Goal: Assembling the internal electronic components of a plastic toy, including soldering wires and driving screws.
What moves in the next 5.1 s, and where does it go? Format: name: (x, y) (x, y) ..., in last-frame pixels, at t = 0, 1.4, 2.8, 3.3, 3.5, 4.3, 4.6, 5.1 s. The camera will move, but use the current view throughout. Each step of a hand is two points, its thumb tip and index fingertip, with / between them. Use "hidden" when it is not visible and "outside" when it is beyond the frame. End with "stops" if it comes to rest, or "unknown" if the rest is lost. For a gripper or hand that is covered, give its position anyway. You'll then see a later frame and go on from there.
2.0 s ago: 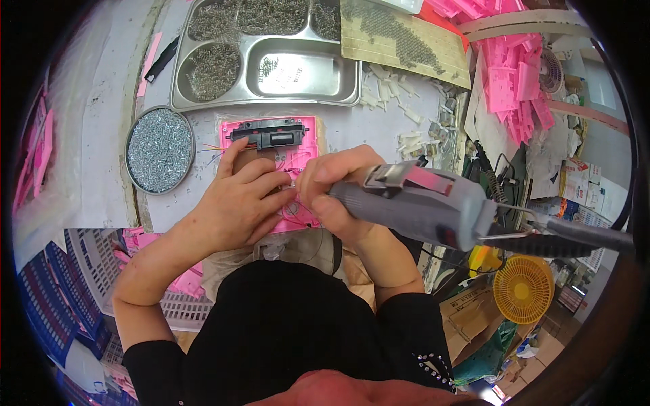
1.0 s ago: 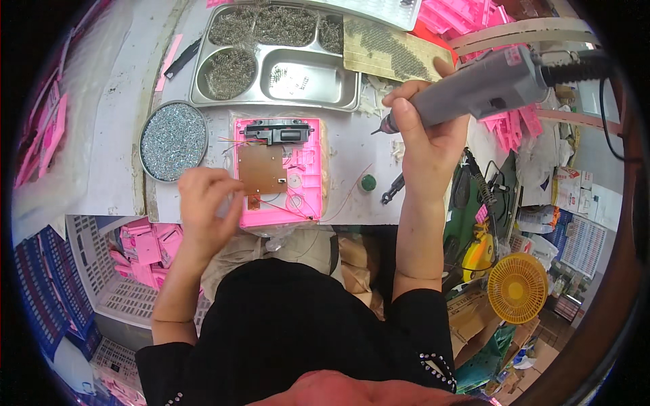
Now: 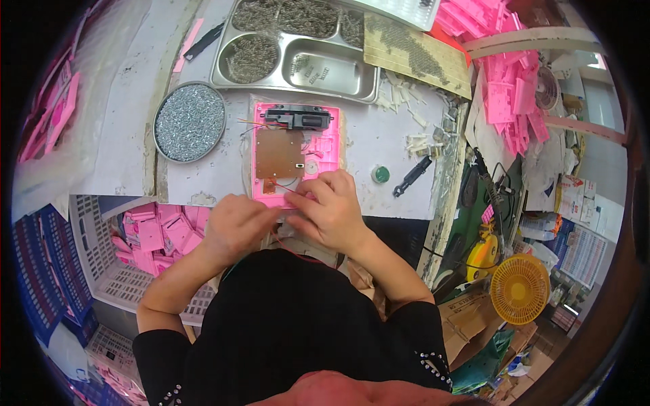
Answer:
white plastic plunger part: hidden hidden hidden hidden (417, 114) (331, 206) (338, 207) (382, 188)
left hand: (269, 223)/(273, 214) (258, 220)/(259, 211) (257, 215)/(262, 206) (292, 100)/(288, 94) (324, 73)/(314, 65) (286, 194)/(289, 192) (304, 203)/(297, 194) (319, 153)/(311, 141)
right hand: (292, 219)/(288, 192) (426, 8)/(428, 2) (387, 163)/(385, 150) (418, 105)/(418, 89) (412, 117)/(412, 101) (330, 217)/(337, 197) (337, 216)/(341, 195) (392, 194)/(373, 182)

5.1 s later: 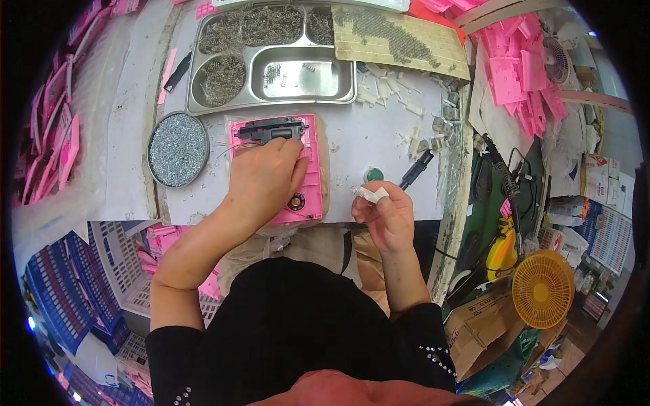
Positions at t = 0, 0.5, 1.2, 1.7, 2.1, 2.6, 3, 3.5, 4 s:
white plastic plunger part: (372, 194) (369, 194) (305, 180) (305, 180) (305, 179) (304, 178) (305, 181) (304, 180) (297, 180)
left hand: (303, 164)/(294, 152) (305, 161)/(298, 156) (283, 177)/(285, 167) (274, 213)/(281, 202) (288, 215)/(298, 204) (285, 174)/(290, 165) (280, 197)/(289, 186) (269, 198)/(269, 182) (269, 197)/(270, 179)
right hand: (382, 200)/(362, 188) (371, 203)/(362, 185) (317, 188)/(320, 175) (317, 188)/(316, 173) (318, 186)/(317, 171) (317, 186)/(316, 171) (316, 188)/(317, 173) (317, 190)/(318, 175) (310, 187)/(311, 172)

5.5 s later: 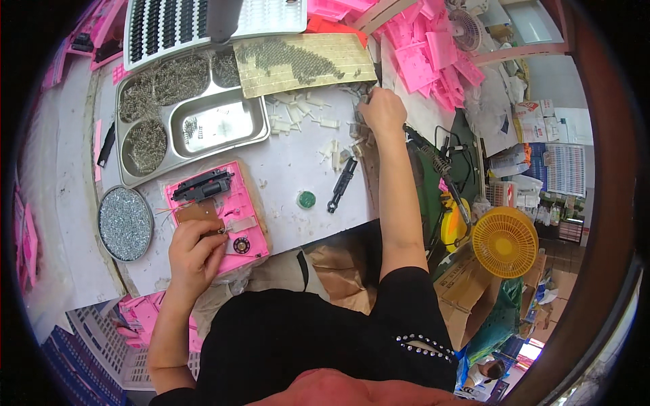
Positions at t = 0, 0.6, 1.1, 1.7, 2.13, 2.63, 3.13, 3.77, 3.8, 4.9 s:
small silver motor: (366, 96) (272, 192) (364, 199) (354, 214) (346, 214) (356, 145) (320, 150) (287, 70) (285, 70) (314, 194)
left hand: (222, 243)/(220, 238) (268, 205)/(258, 187) (316, 190)/(307, 181) (309, 83)/(307, 78) (299, 81)/(297, 78) (325, 133)/(331, 126) (288, 174)/(295, 167) (256, 185)/(262, 175) (252, 189)/(259, 179) (220, 271)/(221, 265)
right hand: (366, 106)/(373, 101) (285, 200)/(285, 183) (375, 207)/(376, 204) (355, 231)/(348, 197) (346, 228)/(340, 197) (343, 160)/(354, 132) (299, 170)/(317, 132) (283, 84)/(287, 63) (282, 78)/(283, 58) (317, 202)/(312, 184)

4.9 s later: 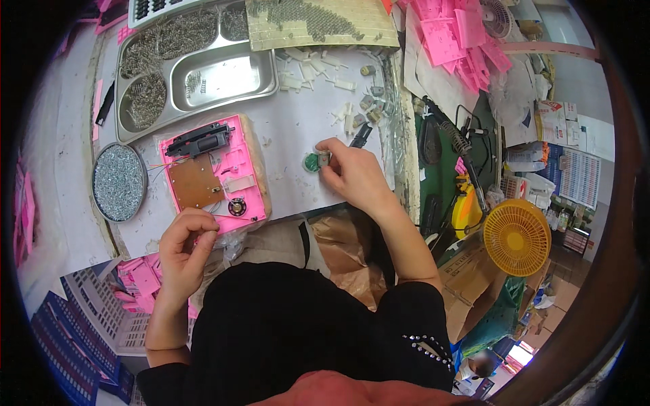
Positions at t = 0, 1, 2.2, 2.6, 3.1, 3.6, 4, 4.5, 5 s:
small silver motor: (323, 159) (265, 218) (250, 216) (253, 176) (250, 183) (246, 190) (244, 195) (247, 170) (245, 158)
left hand: (212, 234)/(213, 227) (252, 235)/(246, 212) (222, 221)/(212, 205) (180, 181)/(174, 166) (211, 195)/(202, 188) (232, 203)/(223, 197) (230, 206)/(224, 200) (211, 199)/(200, 199) (176, 181)/(162, 167)
right hand: (325, 168)/(321, 148) (267, 232)/(255, 201) (260, 219)/(251, 210) (258, 182)/(253, 166) (256, 191)/(252, 177) (252, 197)/(250, 184) (250, 199)/(247, 185) (248, 181)/(248, 162) (245, 168)/(244, 149)

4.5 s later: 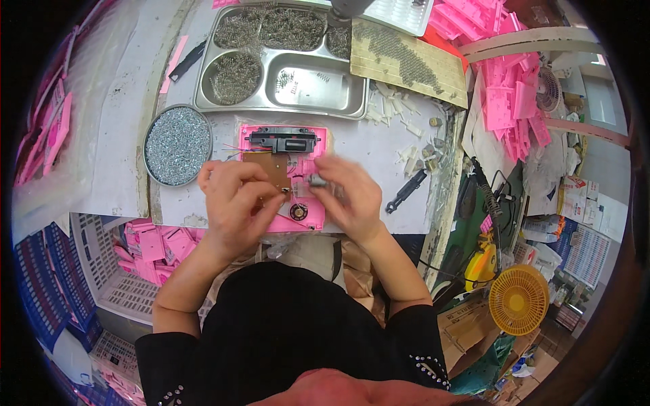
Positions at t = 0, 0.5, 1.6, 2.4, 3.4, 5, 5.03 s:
small silver motor: (317, 181) (314, 169) hidden hidden (309, 167) stops
black soldering iron: (486, 193) (486, 193) (486, 193) (486, 193) (486, 193) (373, 229) (373, 229)
left hand: (278, 197)/(271, 194) (246, 168)/(238, 150) (278, 191)/(272, 187) (225, 164)/(221, 156) (294, 172)/(297, 165) (300, 178)/(302, 169) (300, 178)/(302, 169)
right hand: (314, 192)/(322, 175) (312, 178)/(318, 160) (289, 168)/(285, 158) (296, 169)/(293, 160) (468, 244)/(472, 239) (347, 223)/(360, 212) (346, 223)/(359, 213)

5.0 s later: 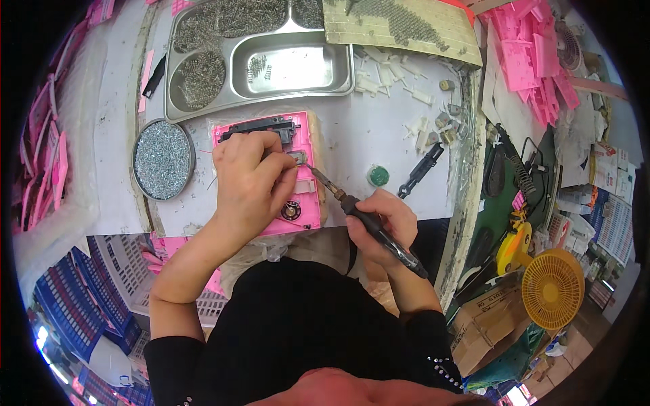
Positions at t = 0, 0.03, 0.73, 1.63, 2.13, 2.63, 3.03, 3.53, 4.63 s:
black soldering iron: (374, 225) (373, 225) (358, 232) (374, 226) (369, 225) (357, 223) (364, 227) (375, 221) (311, 150)
left hand: (288, 172)/(287, 163) (288, 172)/(287, 163) (290, 171)/(289, 163) (290, 171)/(288, 164) (290, 165)/(289, 156) (291, 164)/(290, 157) (292, 163)/(290, 159) (231, 172)/(223, 156) (263, 162)/(257, 157)
right hand: (348, 218)/(360, 205) (347, 217)/(360, 205) (339, 221)/(349, 216) (353, 214)/(364, 207) (345, 211)/(359, 204) (334, 209)/(344, 202) (346, 214)/(354, 210) (357, 209)/(370, 205) (284, 157)/(286, 122)

